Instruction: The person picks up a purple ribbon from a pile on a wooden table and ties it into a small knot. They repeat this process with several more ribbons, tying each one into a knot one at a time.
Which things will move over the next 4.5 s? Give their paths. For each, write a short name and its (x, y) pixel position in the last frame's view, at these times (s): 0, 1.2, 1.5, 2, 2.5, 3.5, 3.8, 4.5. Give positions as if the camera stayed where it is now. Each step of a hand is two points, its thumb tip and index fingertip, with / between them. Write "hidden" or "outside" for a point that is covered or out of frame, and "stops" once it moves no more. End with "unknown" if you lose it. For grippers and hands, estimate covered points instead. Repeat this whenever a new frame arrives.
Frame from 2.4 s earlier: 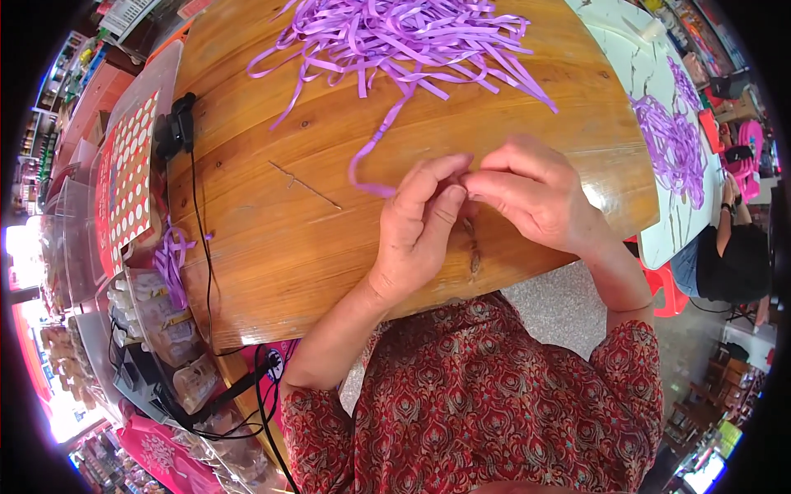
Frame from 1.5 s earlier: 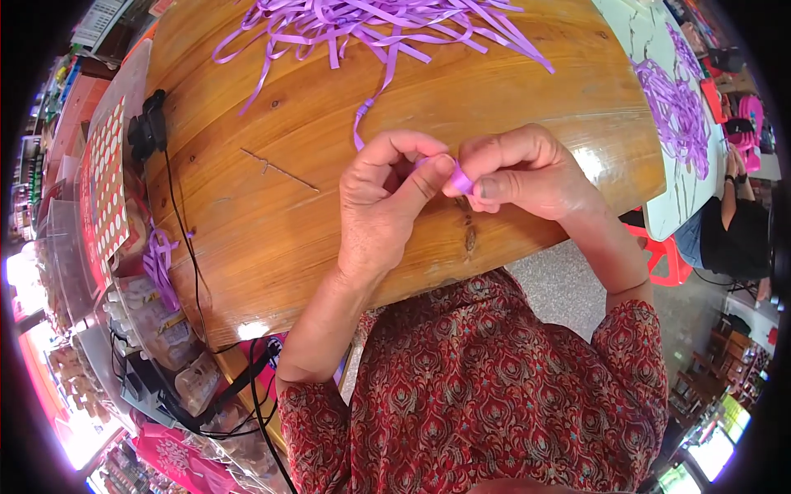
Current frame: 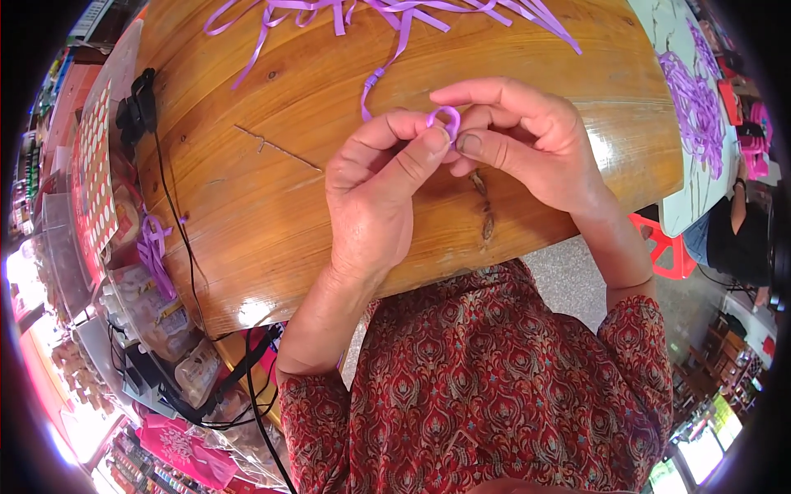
left hand: (429, 133)/(436, 125) (428, 135)/(419, 121) (426, 133)/(418, 123) (431, 139)/(423, 125) (425, 144)/(419, 121) (436, 149)/(422, 134) (435, 153)/(424, 133) (434, 157)/(434, 135)
right hand: (466, 142)/(442, 101) (456, 129)/(450, 105) (454, 135)/(448, 113) (445, 123)/(446, 123) (461, 134)/(445, 98) (462, 141)/(455, 129) (470, 124)/(461, 114) (467, 169)/(439, 122)

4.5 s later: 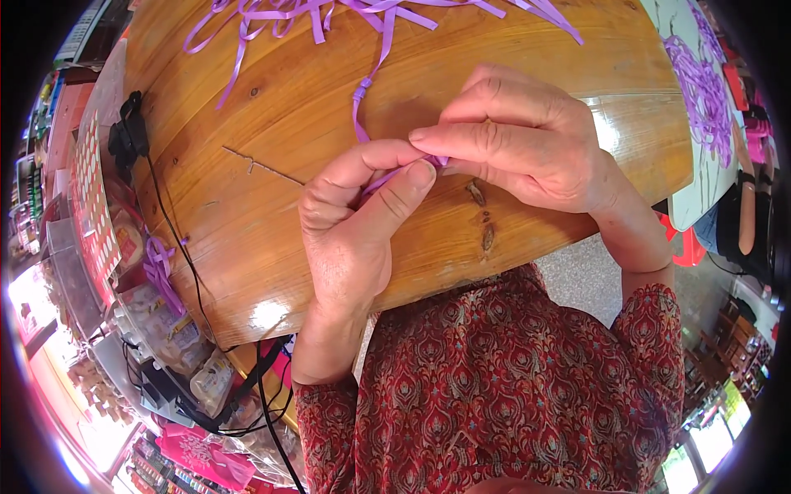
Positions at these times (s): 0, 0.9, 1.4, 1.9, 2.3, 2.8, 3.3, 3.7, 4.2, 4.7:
purple ribbon with a bead: (358, 95) (361, 93) (358, 92) (362, 92) (362, 91) (361, 120) (300, 187) (332, 141) (351, 137) (283, 189)
left hand: (419, 174)/(418, 151) (420, 171)/(414, 155) (412, 173)/(407, 162) (407, 171)/(402, 161) (415, 173)/(411, 162) (356, 249)/(336, 244) (124, 298)/(123, 282) (433, 172)/(419, 118) (358, 134)/(340, 89) (432, 132)/(436, 126)
right hand: (455, 181)/(421, 138) (460, 149)/(447, 135) (482, 154)/(481, 144) (476, 170)/(449, 109) (477, 171)/(481, 149) (431, 141)/(387, 93) (506, 99)/(505, 80) (459, 200)/(456, 170) (490, 136)/(487, 112) (516, 125)/(514, 92)

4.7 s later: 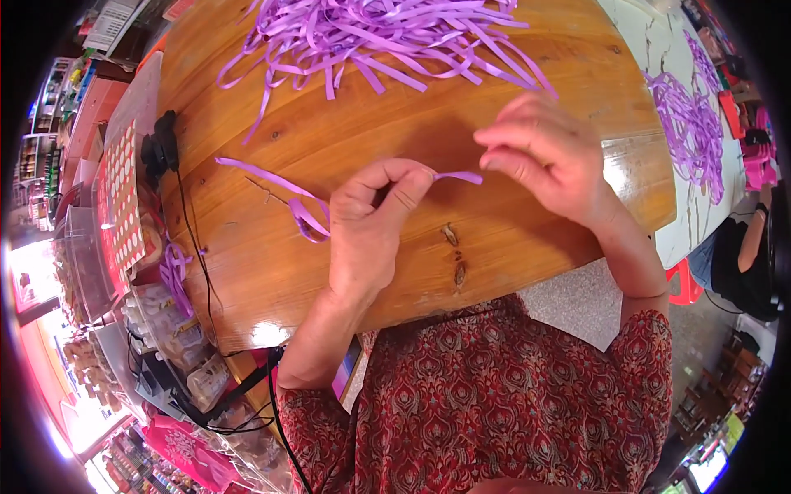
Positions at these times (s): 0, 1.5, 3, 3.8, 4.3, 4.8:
left hand: (422, 174)/(426, 169) (437, 188)/(432, 167) (425, 191)/(428, 183) (433, 187)/(432, 181) (422, 192)/(425, 178) (423, 195)/(427, 180)
right hand: (490, 167)/(485, 138) (472, 182)/(445, 161) (461, 204)/(436, 179) (453, 183)/(451, 172) (450, 178)/(448, 176) (468, 174)/(456, 150)

